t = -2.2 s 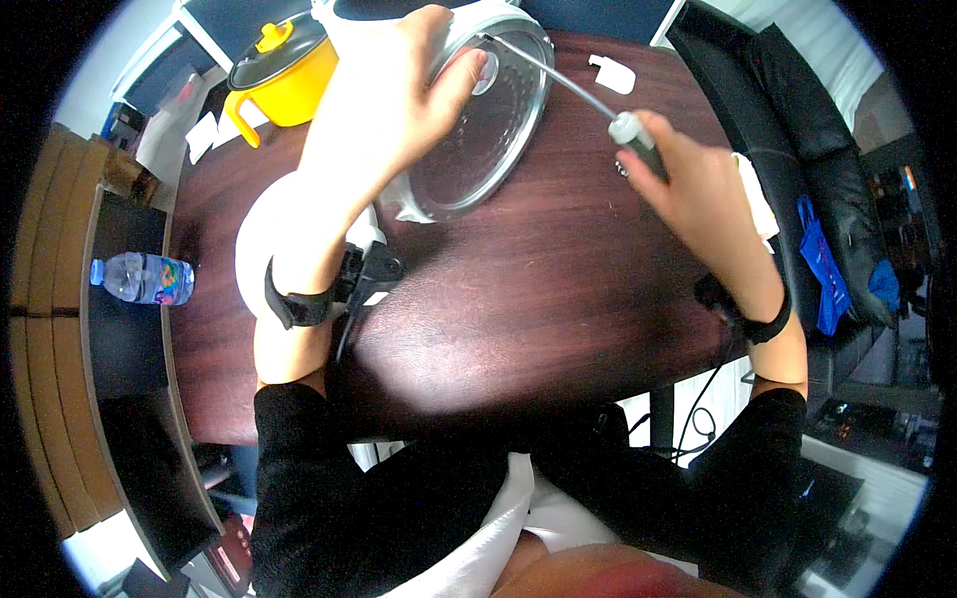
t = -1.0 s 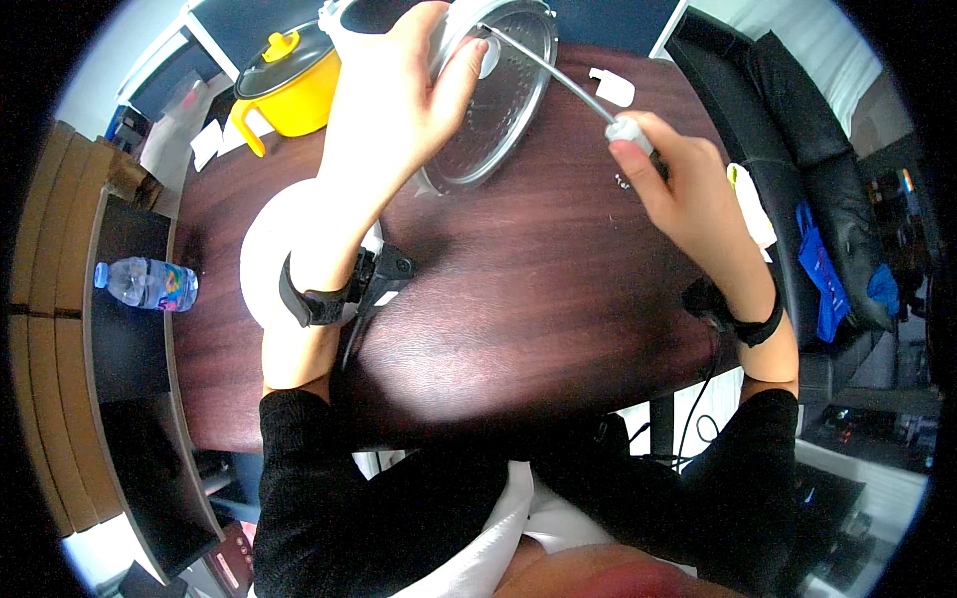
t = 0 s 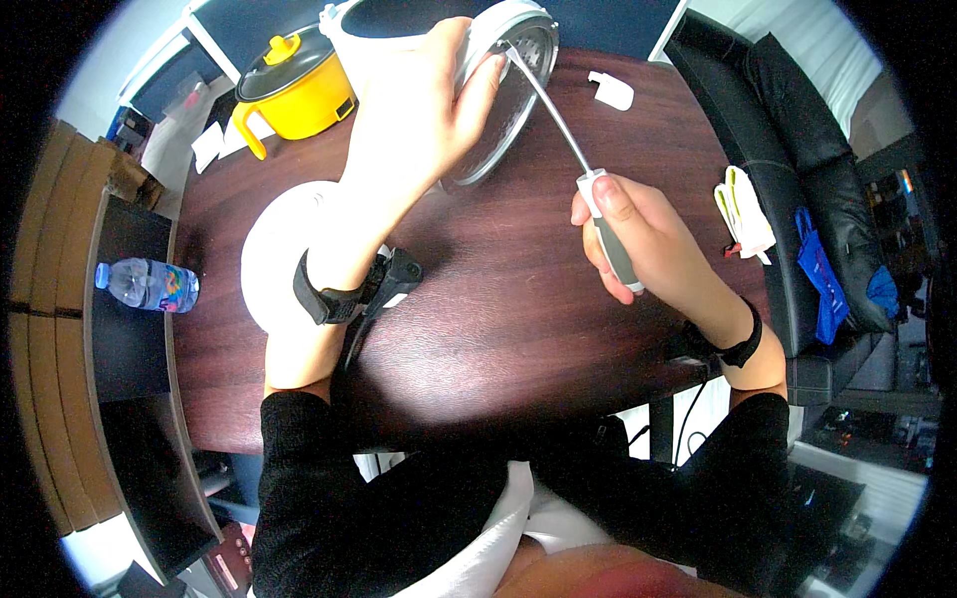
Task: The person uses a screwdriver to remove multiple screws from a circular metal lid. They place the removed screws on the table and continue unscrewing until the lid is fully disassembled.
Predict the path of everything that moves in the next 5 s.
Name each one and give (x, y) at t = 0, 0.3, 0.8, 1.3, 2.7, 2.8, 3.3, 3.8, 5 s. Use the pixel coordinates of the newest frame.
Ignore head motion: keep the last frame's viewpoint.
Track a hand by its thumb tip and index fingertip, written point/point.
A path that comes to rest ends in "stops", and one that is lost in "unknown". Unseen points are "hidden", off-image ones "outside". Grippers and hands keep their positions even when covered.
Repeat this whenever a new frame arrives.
round metal lid with white rim: (495, 99) (481, 99) (492, 109) (485, 81) (480, 145) (478, 146) (469, 144) stops
gray and white screwdriver: (585, 167) (599, 108) (609, 150) (596, 121) (587, 195) (587, 197) (617, 124) (587, 180) (598, 140)
small metal screw: (504, 43) (485, 34) (507, 45) (489, 27) (511, 82) (511, 83) (495, 77) stops
left hand: (505, 63)/(473, 30) (472, 48)/(457, 25) (502, 66)/(473, 34) (469, 46)/(454, 15) (509, 98)/(481, 62) (509, 98)/(481, 61) (494, 92)/(471, 55) (496, 90)/(470, 54) (491, 88)/(463, 54)
right hand: (598, 175)/(581, 224) (615, 149)/(635, 147) (631, 163)/(616, 203) (602, 157)/(630, 171) (604, 199)/(588, 255) (600, 200)/(589, 254) (631, 160)/(668, 148) (590, 188)/(593, 239) (600, 178)/(639, 181)

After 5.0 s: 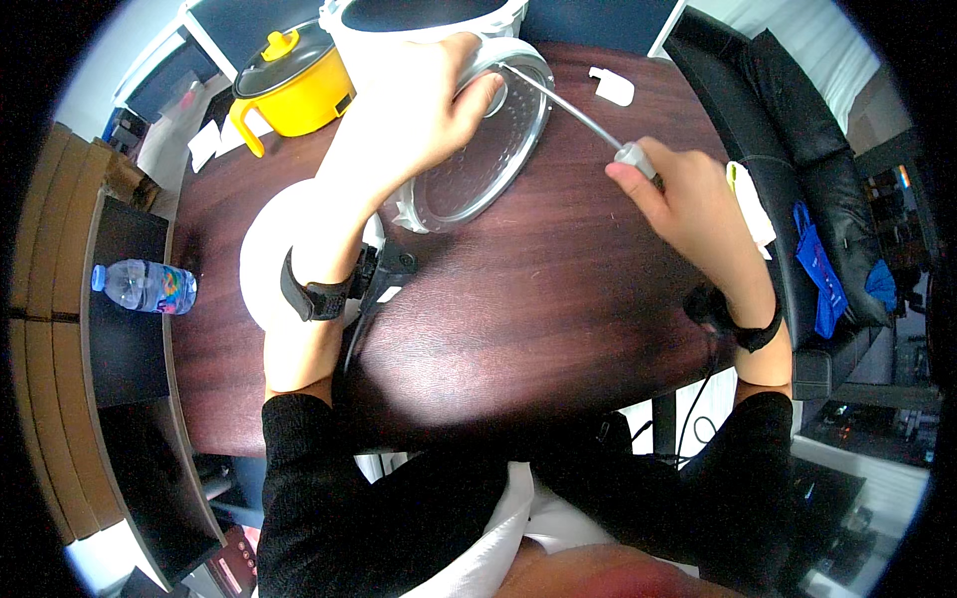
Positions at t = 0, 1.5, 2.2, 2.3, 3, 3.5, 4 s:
gray and white screwdriver: (604, 135) (599, 163) (596, 166) (601, 166) (636, 151) (601, 167) (641, 101)
right hand: (607, 172)/(644, 176) (614, 174)/(617, 220) (610, 174)/(614, 225) (608, 176)/(622, 221) (644, 164)/(642, 201) (611, 178)/(607, 220) (657, 133)/(679, 101)

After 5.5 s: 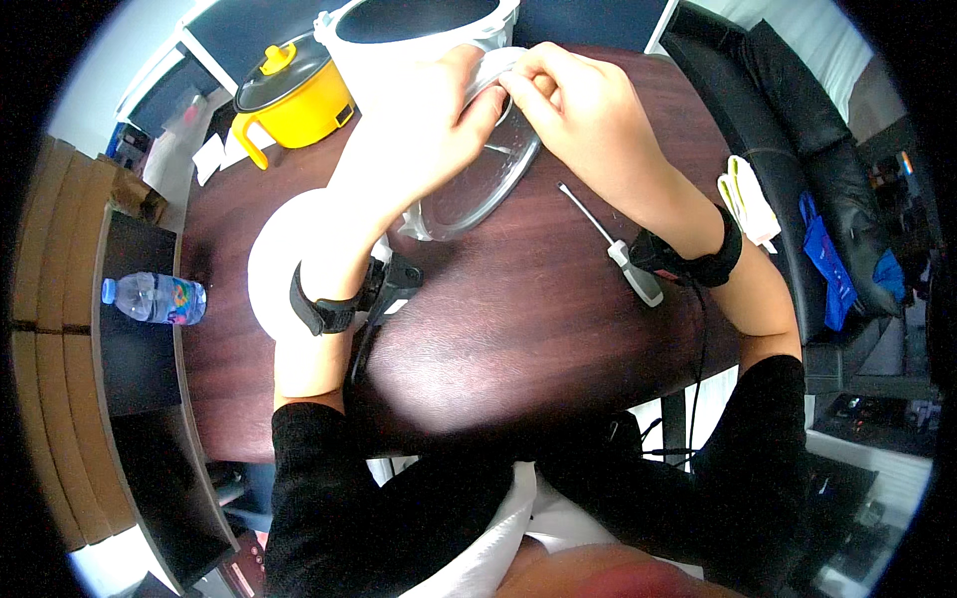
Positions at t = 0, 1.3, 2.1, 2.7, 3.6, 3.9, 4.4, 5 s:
round metal lid with white rim: (471, 148) (472, 145) (472, 145) (465, 141) (472, 140) (490, 125) (508, 144) (489, 144)
small metal screw: (504, 76) (504, 75) (500, 80) (568, 129) (627, 183) stops
small metal screw: hidden hidden hidden hidden hidden (576, 65) (537, 87) (494, 82)
left hand: (501, 95)/(475, 61) (502, 90)/(476, 58) (498, 90)/(475, 71) (479, 85)/(450, 45) (484, 84)/(455, 48) (473, 66)/(460, 44) (478, 125)/(470, 98) (494, 100)/(477, 88)
right hand: (507, 82)/(524, 83) (507, 100)/(507, 66) (515, 99)/(509, 76) (603, 118)/(612, 111) (628, 169)/(640, 170) (586, 111)/(583, 98) (573, 112)/(581, 94) (599, 159)/(611, 127)

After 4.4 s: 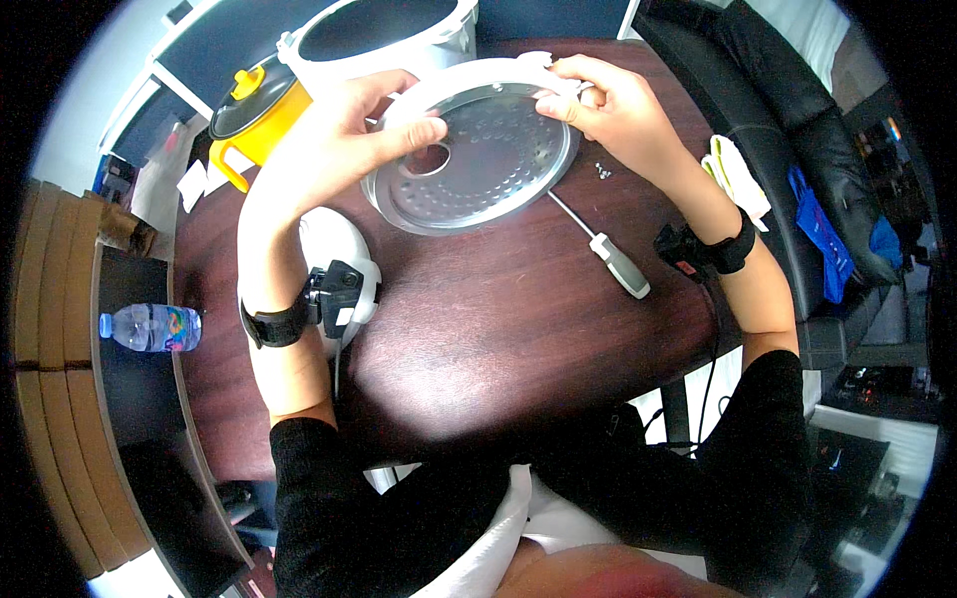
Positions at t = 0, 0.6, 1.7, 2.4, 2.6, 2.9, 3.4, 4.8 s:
round metal lid with white rim: (473, 147) (453, 149) (457, 144) (458, 146) (465, 151) (463, 153) (461, 149) (452, 149)
gray and white screwdriver: (595, 239) (595, 239) (585, 166) (574, 167) (585, 166) (591, 133) (585, 164) (567, 174)
small metal screw: (496, 85) (451, 85) (468, 75) (469, 76) (481, 78) (477, 78) (475, 77) (469, 76)
left hand: (437, 131)/(430, 105) (452, 104)/(436, 94) (459, 94)/(438, 66) (465, 96)/(445, 70) (472, 99)/(451, 69) (472, 99)/(449, 71) (474, 101)/(443, 71) (468, 98)/(438, 56)
right hand: (536, 107)/(545, 87) (569, 152)/(579, 117) (620, 205)/(596, 213) (606, 198)/(585, 217) (606, 198)/(599, 215) (623, 170)/(632, 159) (618, 183)/(605, 215) (589, 177)/(582, 239)

